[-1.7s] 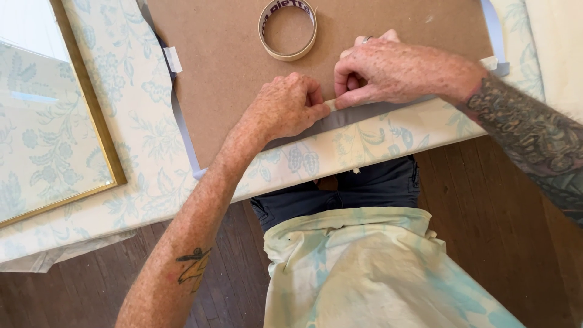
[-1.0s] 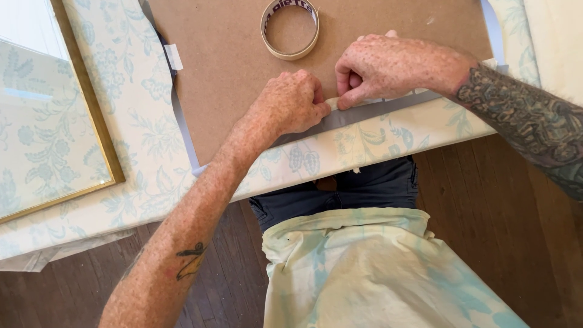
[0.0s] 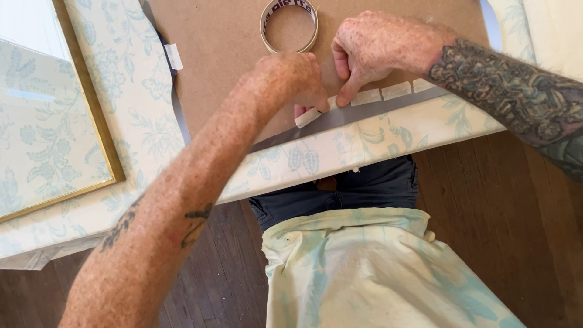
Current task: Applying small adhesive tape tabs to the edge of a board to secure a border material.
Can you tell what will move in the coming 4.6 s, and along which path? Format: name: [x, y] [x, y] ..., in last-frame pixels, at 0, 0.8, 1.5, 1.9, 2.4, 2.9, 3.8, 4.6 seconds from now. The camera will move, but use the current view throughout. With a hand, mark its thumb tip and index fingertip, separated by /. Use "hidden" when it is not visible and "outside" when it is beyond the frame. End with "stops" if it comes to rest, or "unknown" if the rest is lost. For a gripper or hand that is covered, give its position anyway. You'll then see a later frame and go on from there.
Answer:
left hand: [323, 112]/[306, 94] [322, 89]/[298, 105] [305, 117]/[296, 122] [305, 118]/[294, 124] [311, 123]/[298, 123] [300, 117]/[293, 118] [327, 108]/[315, 117] [319, 107]/[312, 109]
right hand: [341, 110]/[352, 82] [336, 86]/[340, 79] [311, 119]/[321, 113] [325, 116]/[329, 109] [329, 112]/[333, 108] [328, 111]/[330, 104] [336, 109]/[352, 103] [336, 106]/[351, 101]

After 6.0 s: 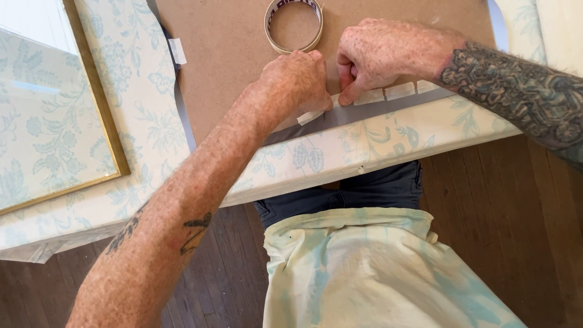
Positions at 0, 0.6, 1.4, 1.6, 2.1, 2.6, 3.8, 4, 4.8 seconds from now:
left hand: [325, 106]/[313, 80] [331, 111]/[305, 104] [328, 111]/[303, 107] [323, 104]/[304, 108] [298, 96]/[292, 102] [304, 122]/[289, 119] [302, 117]/[296, 124] [299, 116]/[292, 121] [293, 114]/[290, 120]
right hand: [345, 106]/[355, 94] [349, 108]/[359, 79] [350, 102]/[362, 78] [350, 78]/[352, 67] [335, 101]/[350, 101] [325, 103]/[313, 87] [309, 116]/[323, 110] [306, 116]/[321, 106] [310, 116]/[319, 105]

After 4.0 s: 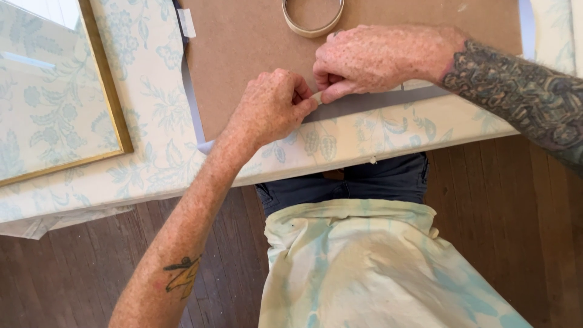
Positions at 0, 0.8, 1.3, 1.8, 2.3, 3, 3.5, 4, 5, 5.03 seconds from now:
left hand: [313, 102]/[305, 108] [306, 100]/[303, 106] [311, 103]/[297, 102] [312, 108]/[293, 114] [300, 99]/[288, 97] [341, 143]/[322, 100] [335, 138]/[321, 95] [326, 132]/[311, 102] [316, 126]/[312, 108] [318, 125]/[315, 106]
right hand: [321, 102]/[337, 94] [325, 103]/[335, 92] [325, 105]/[334, 90] [330, 101]/[335, 77] [334, 79]/[334, 75] [333, 87]/[345, 85] [341, 80]/[349, 83] [322, 95]/[333, 96] [322, 92]/[335, 86] [322, 91]/[336, 86]

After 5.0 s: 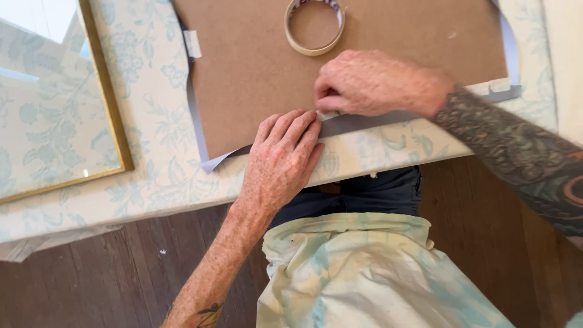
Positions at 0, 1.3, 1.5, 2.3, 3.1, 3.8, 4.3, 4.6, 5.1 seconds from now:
roll of masking tape: [314, 26] [314, 26] [314, 26] [314, 26] [329, 36] [336, 38] [312, 23] [319, 22] [314, 34]
masking tape tab: hidden hidden hidden hidden [369, 57] [376, 37] [378, 88] [372, 104] [343, 119]
left hand: [320, 141]/[316, 123] [326, 137]/[315, 100] [207, 93]/[180, 72] [324, 88]/[324, 38] [346, 65]/[363, 47] [368, 43]/[365, 38] [333, 38]/[357, 8] [330, 56]/[341, 20] [343, 132]/[344, 107]
right hand: [322, 108]/[335, 103] [384, 93]/[389, 92] [408, 76]/[401, 54] [377, 31]/[367, 7] [387, 62]/[384, 35] [368, 41]/[374, 34] [384, 99]/[380, 84] [370, 115]/[367, 103] [348, 131]/[344, 115]

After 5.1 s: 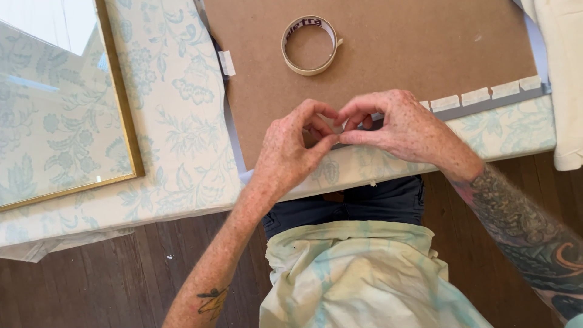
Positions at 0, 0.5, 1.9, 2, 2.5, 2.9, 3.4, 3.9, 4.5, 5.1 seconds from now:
left hand: [337, 143]/[338, 119] [328, 131]/[324, 116] [322, 134]/[329, 118] [323, 134]/[329, 118] [326, 134]/[328, 118] [330, 135]/[328, 118] [324, 141]/[321, 118] [322, 150]/[317, 133] [325, 141]/[319, 141] [333, 145]/[323, 145]
right hand: [342, 141]/[339, 127] [334, 130]/[342, 127] [335, 138]/[341, 133] [334, 137]/[341, 133] [335, 136]/[342, 133] [333, 139]/[341, 132] [337, 140]/[342, 126] [343, 137]/[338, 121] [339, 140]/[340, 134] [345, 137]/[342, 136]

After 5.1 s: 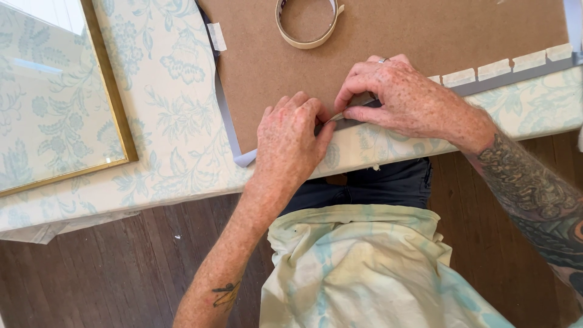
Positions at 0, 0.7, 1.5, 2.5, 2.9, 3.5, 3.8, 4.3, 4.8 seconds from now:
masking tape tab: [336, 118] [334, 116] [329, 114] [327, 111] [328, 110] [326, 111] [329, 114] stops
left hand: [333, 125]/[322, 126] [326, 124]/[320, 124] [325, 118]/[315, 122] [323, 111]/[310, 119] [322, 115]/[313, 111] [321, 116]/[312, 109] [327, 121]/[310, 112] [323, 123]/[299, 124] [315, 92]/[306, 96]
right hand: [345, 116]/[341, 115] [341, 125]/[336, 115] [335, 113]/[345, 109] [330, 116]/[339, 109] [328, 118]/[341, 109] [332, 121]/[340, 114] [335, 123]/[342, 112] [339, 121]/[346, 94] [355, 85]/[354, 80]

